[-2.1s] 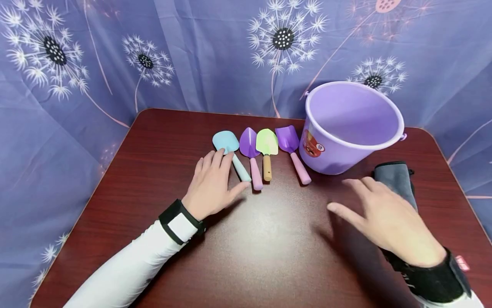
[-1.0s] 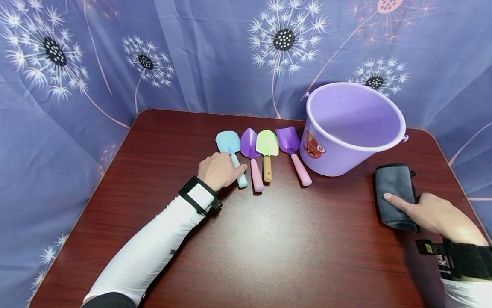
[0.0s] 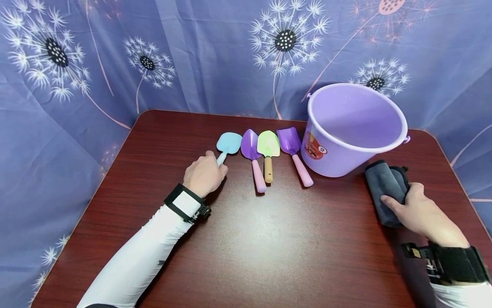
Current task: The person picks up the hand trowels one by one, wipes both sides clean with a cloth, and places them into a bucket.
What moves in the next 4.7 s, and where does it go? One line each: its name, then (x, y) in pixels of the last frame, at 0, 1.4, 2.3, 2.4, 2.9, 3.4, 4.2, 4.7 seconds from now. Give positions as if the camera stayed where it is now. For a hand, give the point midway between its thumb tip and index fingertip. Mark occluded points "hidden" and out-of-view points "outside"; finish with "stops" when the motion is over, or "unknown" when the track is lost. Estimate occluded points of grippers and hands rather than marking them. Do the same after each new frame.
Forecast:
light blue hand trowel: (224, 155) (221, 134) (259, 132) (260, 137) (266, 140) stops
folded gray and pink cloth: (387, 192) (362, 184) (310, 131) (308, 131) (315, 126) (328, 118) (320, 122) (309, 130)
left hand: (220, 166) (208, 152) (245, 147) (249, 150) (252, 156) stops
right hand: (404, 191) (375, 184) (330, 137) (327, 136) (340, 128) (352, 123) (341, 128) (329, 134)

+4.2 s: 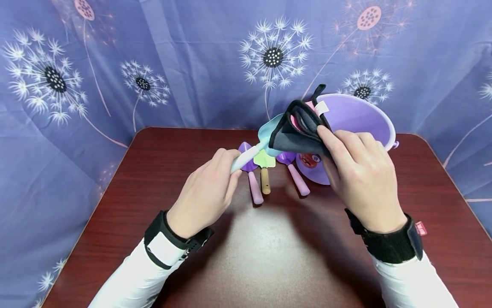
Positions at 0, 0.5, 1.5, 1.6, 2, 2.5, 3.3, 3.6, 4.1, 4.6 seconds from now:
light blue hand trowel: (258, 148) (256, 151) (256, 153) (256, 153) (255, 152) (255, 148) (256, 150) (256, 154) (262, 165) (262, 163)
folded gray and pink cloth: (304, 133) (294, 140) (291, 146) (295, 146) (306, 142) (311, 135) (288, 155) (292, 159) (298, 161) (308, 154)
left hand: (242, 165) (243, 167) (243, 167) (243, 167) (242, 166) (240, 165) (240, 166) (241, 168) (247, 176) (246, 175)
right hand: (326, 137) (315, 143) (313, 150) (317, 147) (328, 140) (335, 136) (309, 154) (307, 158) (315, 153) (331, 141)

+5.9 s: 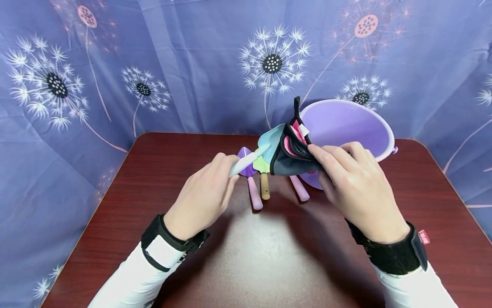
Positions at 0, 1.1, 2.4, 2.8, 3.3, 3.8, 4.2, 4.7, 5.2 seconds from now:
light blue hand trowel: (256, 155) (258, 158) (262, 167) (262, 166) (260, 160) (257, 156) (254, 152) (242, 145) (250, 160)
folded gray and pink cloth: (298, 152) (291, 165) (309, 157) (313, 152) (311, 148) (294, 155) (286, 159) (280, 172) (281, 173)
left hand: (240, 170) (242, 172) (245, 180) (248, 179) (245, 176) (244, 174) (241, 169) (233, 161) (239, 174)
right hand: (321, 154) (309, 164) (332, 150) (340, 147) (336, 148) (314, 157) (307, 161) (298, 170) (304, 166)

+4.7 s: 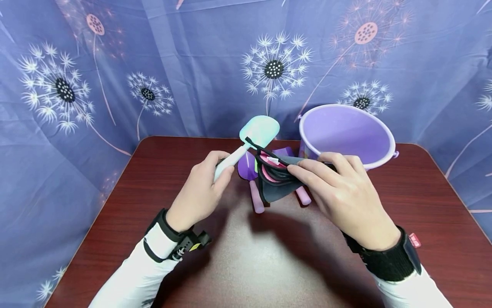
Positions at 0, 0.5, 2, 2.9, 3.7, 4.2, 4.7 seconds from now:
light blue hand trowel: (244, 148) (252, 163) (262, 162) stops
folded gray and pink cloth: (281, 175) (283, 176) (315, 145) (295, 165) (294, 172) (309, 161) (317, 151)
left hand: (236, 164) (241, 177) (246, 178) (245, 183) (246, 181) stops
right hand: (300, 173) (305, 169) (339, 147) (317, 161) (314, 163) (332, 150) (343, 145)

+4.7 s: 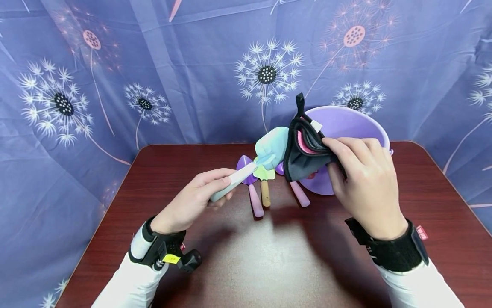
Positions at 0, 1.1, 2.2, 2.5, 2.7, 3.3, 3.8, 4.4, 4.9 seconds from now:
folded gray and pink cloth: (309, 152) (287, 169) (294, 169) (303, 161) (308, 157) (310, 157) (305, 160) (292, 171) (288, 176)
right hand: (334, 146) (309, 162) (314, 157) (327, 151) (331, 151) (332, 152) (329, 153) (313, 160) (307, 164)

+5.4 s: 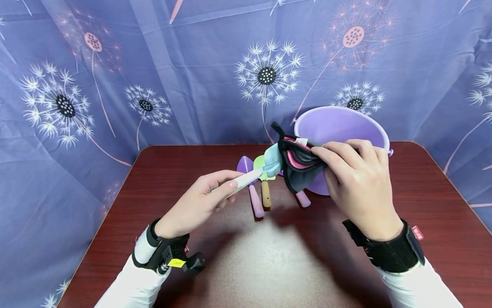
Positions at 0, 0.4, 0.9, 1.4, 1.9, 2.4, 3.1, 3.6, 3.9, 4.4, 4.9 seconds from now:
light blue hand trowel: (258, 172) (257, 170) (256, 165) (255, 162) (250, 158) (249, 148) (285, 121) (308, 122) (312, 130) (311, 144) (312, 142)
folded gray and pink cloth: (301, 163) (309, 156) (309, 153) (293, 168) (284, 179) (287, 200) (294, 209) (292, 219) (291, 221) (289, 227) (288, 228)
left hand: (245, 184) (244, 182) (242, 179) (241, 179) (238, 180) (239, 163) (275, 132) (298, 128) (303, 131) (312, 131) (319, 135)
right hand: (326, 152) (333, 149) (331, 150) (314, 161) (300, 174) (299, 195) (311, 211) (311, 221) (310, 222) (306, 225) (305, 226)

